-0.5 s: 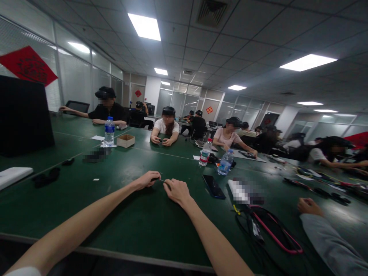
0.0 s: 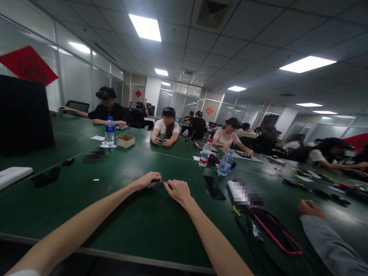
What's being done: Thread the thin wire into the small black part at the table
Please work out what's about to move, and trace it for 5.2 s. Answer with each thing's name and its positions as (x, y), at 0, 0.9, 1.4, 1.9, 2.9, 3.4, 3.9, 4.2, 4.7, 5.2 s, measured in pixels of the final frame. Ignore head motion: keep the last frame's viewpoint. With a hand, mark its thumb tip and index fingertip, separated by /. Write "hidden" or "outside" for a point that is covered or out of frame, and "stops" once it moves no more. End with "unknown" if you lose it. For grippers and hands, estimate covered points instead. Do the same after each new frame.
small black part: (155, 180) (154, 175) (155, 177) (157, 182) (154, 177) (154, 175) (153, 174) (154, 176) (158, 174) (157, 172)
thin wire: (162, 182) (159, 179) (160, 179) (167, 174) (160, 180) (159, 178) (162, 176) stops
left hand: (161, 175)/(160, 179) (158, 169)/(159, 173) (159, 169)/(159, 173) (162, 172)/(162, 174) (158, 168)/(158, 173) (158, 169)/(159, 172) (157, 169)/(159, 171) (158, 169)/(159, 172) (162, 169)/(160, 171) (161, 167)/(160, 170)
right hand: (164, 184)/(168, 186) (162, 182)/(164, 185) (163, 182)/(165, 185) (170, 178)/(171, 182) (163, 182)/(165, 185) (162, 181)/(164, 184) (165, 180)/(167, 184) (163, 180)/(165, 184) (163, 178)/(165, 183) (163, 177)/(165, 181)

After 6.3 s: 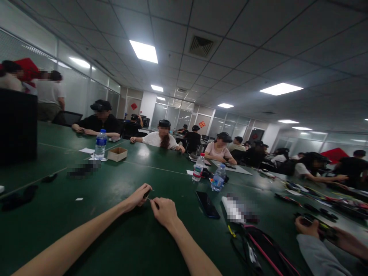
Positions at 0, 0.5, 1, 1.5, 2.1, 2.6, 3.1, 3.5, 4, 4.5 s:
thin wire: (149, 199) (151, 196) (151, 195) (158, 193) (151, 197) (150, 195) (162, 194) (150, 199) (150, 196) (150, 195)
right hand: (152, 201)/(154, 204) (154, 199)/(156, 203) (153, 198)/(155, 202) (161, 196)/(161, 201) (153, 200)/(155, 203) (152, 199)/(155, 203) (165, 196)/(165, 200) (153, 201)/(154, 204) (154, 200)/(154, 204) (155, 198)/(156, 202)

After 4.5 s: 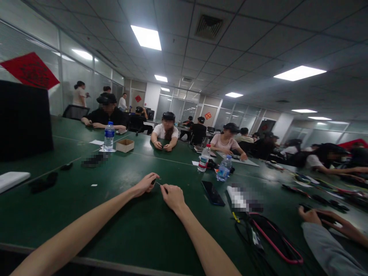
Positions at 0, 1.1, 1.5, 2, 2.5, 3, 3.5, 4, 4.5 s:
thin wire: (158, 183) (159, 185) (160, 183) (159, 183) (171, 180) (159, 184) stops
right hand: (163, 185)/(164, 189) (162, 187)/(163, 191) (162, 186)/(164, 190) (161, 186)/(164, 189) (172, 182)/(173, 186) (162, 186)/(164, 190) stops

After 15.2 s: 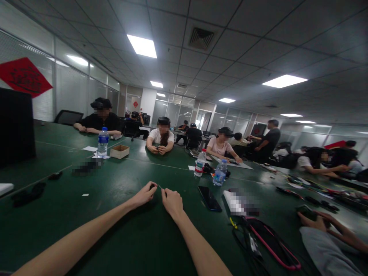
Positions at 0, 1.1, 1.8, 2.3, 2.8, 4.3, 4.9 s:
thin wire: (160, 187) (154, 194) (153, 195) (154, 192) (154, 193) (159, 188) (155, 194)
right hand: (162, 191)/(163, 195) (157, 196)/(160, 201) (155, 196)/(159, 201) (157, 195)/(160, 199) (157, 194)/(160, 199) (162, 189)/(165, 196) (157, 195)/(162, 200)

